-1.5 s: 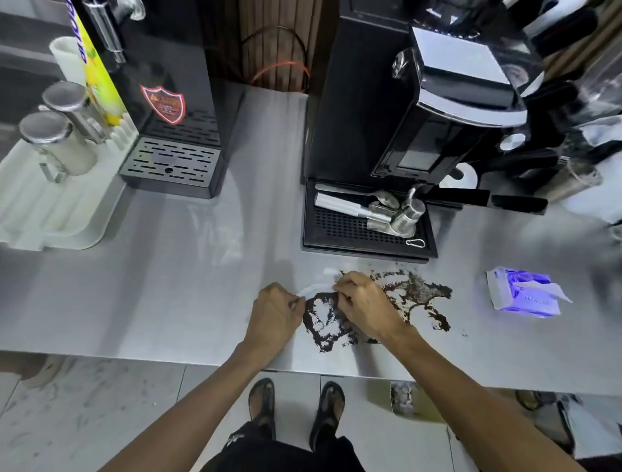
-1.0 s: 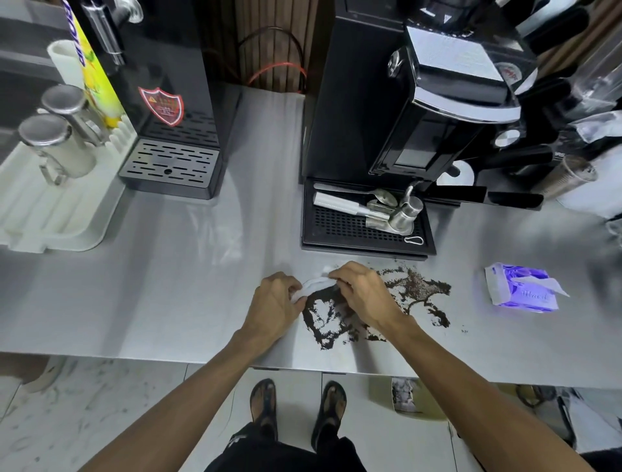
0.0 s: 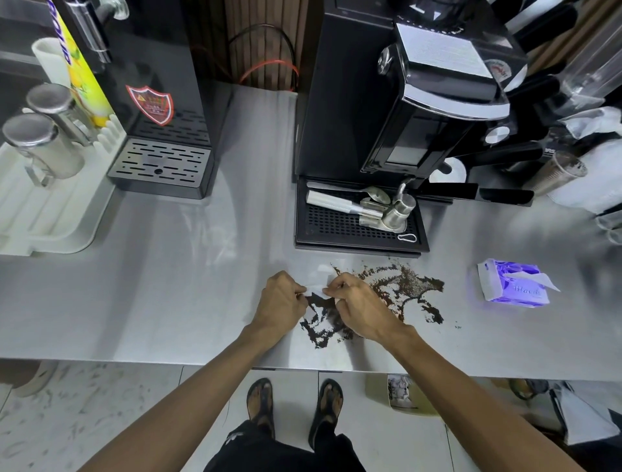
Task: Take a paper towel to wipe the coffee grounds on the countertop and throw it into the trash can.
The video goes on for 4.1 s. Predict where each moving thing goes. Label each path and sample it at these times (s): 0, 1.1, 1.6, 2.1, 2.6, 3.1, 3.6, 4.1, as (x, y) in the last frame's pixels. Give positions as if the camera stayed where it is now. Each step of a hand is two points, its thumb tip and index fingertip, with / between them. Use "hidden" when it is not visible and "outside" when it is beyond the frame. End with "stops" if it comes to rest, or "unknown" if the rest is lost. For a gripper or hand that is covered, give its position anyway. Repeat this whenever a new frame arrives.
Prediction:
left hand: (299, 293)/(300, 289) (312, 301)/(304, 289) (312, 294)/(310, 280) (311, 298)/(311, 290) (320, 304)/(321, 294) (319, 298)/(314, 291) (317, 298)/(317, 295) (318, 296)/(315, 296)
right hand: (343, 297)/(325, 288) (322, 307)/(322, 294) (320, 302)/(317, 279) (317, 300)/(318, 281) (316, 299)/(318, 289) (316, 303)/(321, 284) (312, 303)/(317, 290) (319, 299)/(323, 287)

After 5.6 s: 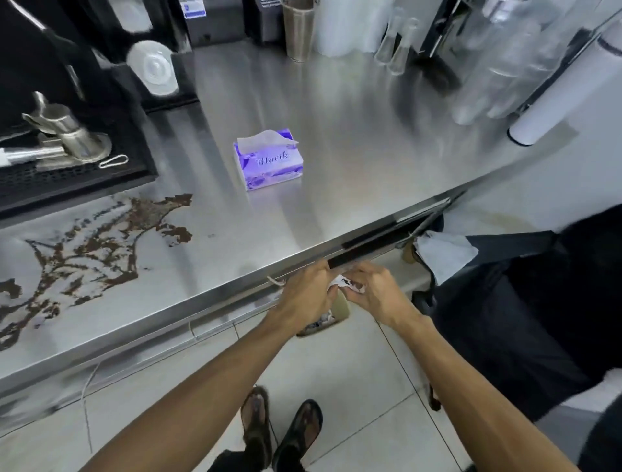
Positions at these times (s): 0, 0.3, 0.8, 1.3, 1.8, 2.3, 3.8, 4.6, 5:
white paper tissue: (345, 283) (336, 294) (321, 312) hidden hidden hidden hidden hidden hidden
white paper tissue: (264, 142) (264, 142) (264, 142) (264, 142) (264, 142) (260, 139) (175, 206) (2, 265) outside
left hand: (337, 284)/(339, 277) (332, 296)/(330, 290) (319, 314)/(316, 306) (331, 303)/(332, 302) (326, 230)/(327, 222) (259, 174)/(225, 123) (107, 193)/(133, 200) outside outside
right hand: (341, 290)/(340, 278) (335, 298)/(335, 292) (333, 318)/(325, 309) (340, 304)/(342, 302) (354, 232)/(356, 221) (273, 153)/(271, 125) (228, 184)/(219, 192) (33, 280)/(33, 262) outside

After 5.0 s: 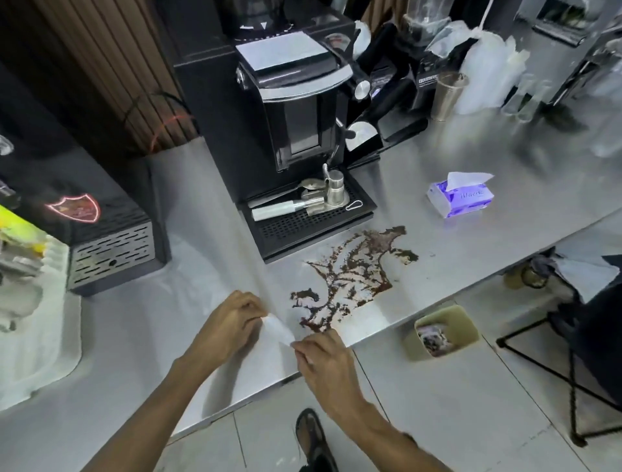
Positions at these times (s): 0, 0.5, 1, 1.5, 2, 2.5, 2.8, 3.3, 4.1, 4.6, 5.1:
white paper tissue: (278, 330) (309, 311) (302, 319) (331, 308) (343, 300) (341, 292) (338, 290) (334, 285) (334, 280) (332, 279) (338, 281)
left hand: (256, 320)/(266, 315) (289, 299)/(295, 299) (297, 307)/(292, 295) (320, 298)/(317, 285) (326, 293)/(324, 280) (328, 291)/(329, 279) (329, 291)/(330, 280) (330, 291)/(332, 281) (329, 288)/(338, 276) (333, 286)/(337, 269) (331, 284)/(337, 275)
right hand: (299, 352)/(293, 346) (333, 339)/(326, 323) (316, 349)/(311, 328) (347, 322)/(345, 321) (364, 310)/(366, 300) (344, 286)/(362, 286) (348, 288)/(358, 277) (348, 291)/(351, 262) (347, 287)/(343, 262) (330, 285)/(341, 264) (335, 286)/(341, 261)

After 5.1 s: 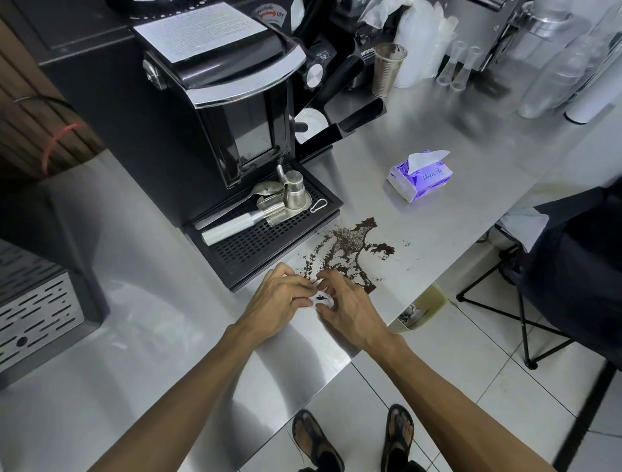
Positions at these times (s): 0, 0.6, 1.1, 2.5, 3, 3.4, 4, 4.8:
white paper tissue: (321, 297) (315, 297) (319, 292) (510, 262) (427, 301) (435, 299) hidden hidden
white paper tissue: (427, 160) (427, 160) (427, 160) (427, 160) (427, 160) (427, 160) (427, 160) (432, 137)
left hand: (313, 301)/(317, 288) (316, 301)/(317, 286) (319, 294)/(321, 281) (508, 263)/(501, 256) (427, 304)/(424, 300) (433, 306)/(431, 297) (535, 218)/(531, 210) (434, 184)/(405, 161)
right hand: (318, 303)/(319, 275) (319, 300)/(320, 273) (326, 296)/(324, 267) (504, 270)/(506, 250) (431, 302)/(427, 298) (452, 294)/(448, 291) (543, 212)/(536, 206) (440, 114)/(437, 117)

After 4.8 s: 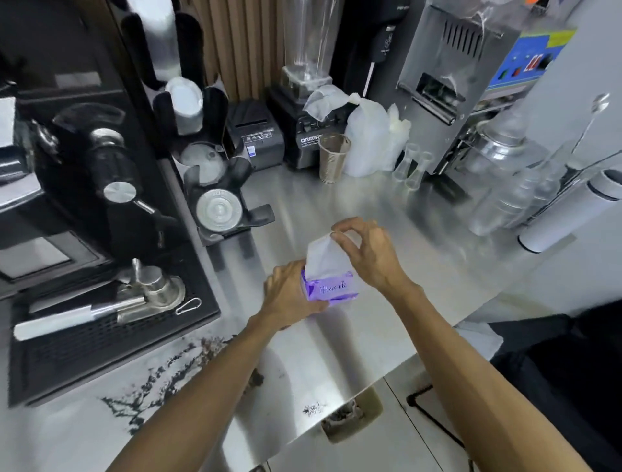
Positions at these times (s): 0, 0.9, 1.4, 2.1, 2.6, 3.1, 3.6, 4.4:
white paper tissue: (328, 255) (353, 279) (334, 312) (315, 350) (371, 410) (325, 412) (294, 412) (259, 414)
left hand: (331, 304)/(311, 267) (303, 293)/(319, 283) (310, 321)/(313, 306) (297, 365)/(292, 355) (368, 451)/(368, 437) (309, 450)/(310, 440) (273, 442)/(269, 433) (231, 455)/(229, 450)
right hand: (337, 233)/(337, 234) (403, 274)/(386, 271) (375, 302)/(369, 299) (340, 340)/(335, 335) (388, 384)/(378, 381) (337, 380)/(328, 382) (312, 377)/(304, 378) (279, 383)/(279, 373)

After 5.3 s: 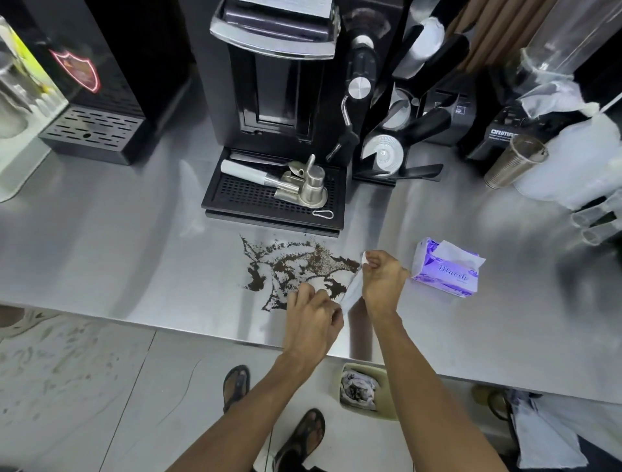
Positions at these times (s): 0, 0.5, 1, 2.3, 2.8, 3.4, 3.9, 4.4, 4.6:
white paper tissue: (353, 289) (329, 279) (336, 281) (248, 234) (192, 242) (196, 239) (194, 236) (207, 235) (214, 235)
left hand: (337, 312)/(330, 318) (328, 309)/(322, 305) (320, 238)/(349, 241) (215, 245)/(220, 237) (160, 270)/(165, 262) (165, 269)/(173, 261) (166, 269)/(172, 262) (182, 260)/(184, 260) (186, 257)/(187, 255)
right hand: (368, 267)/(365, 256) (337, 257)/(333, 246) (323, 295)/(346, 285) (276, 234)/(279, 233) (216, 231)/(216, 226) (214, 241)/(220, 228) (176, 235)/(215, 217) (194, 231)/(230, 221) (206, 232)/(239, 222)

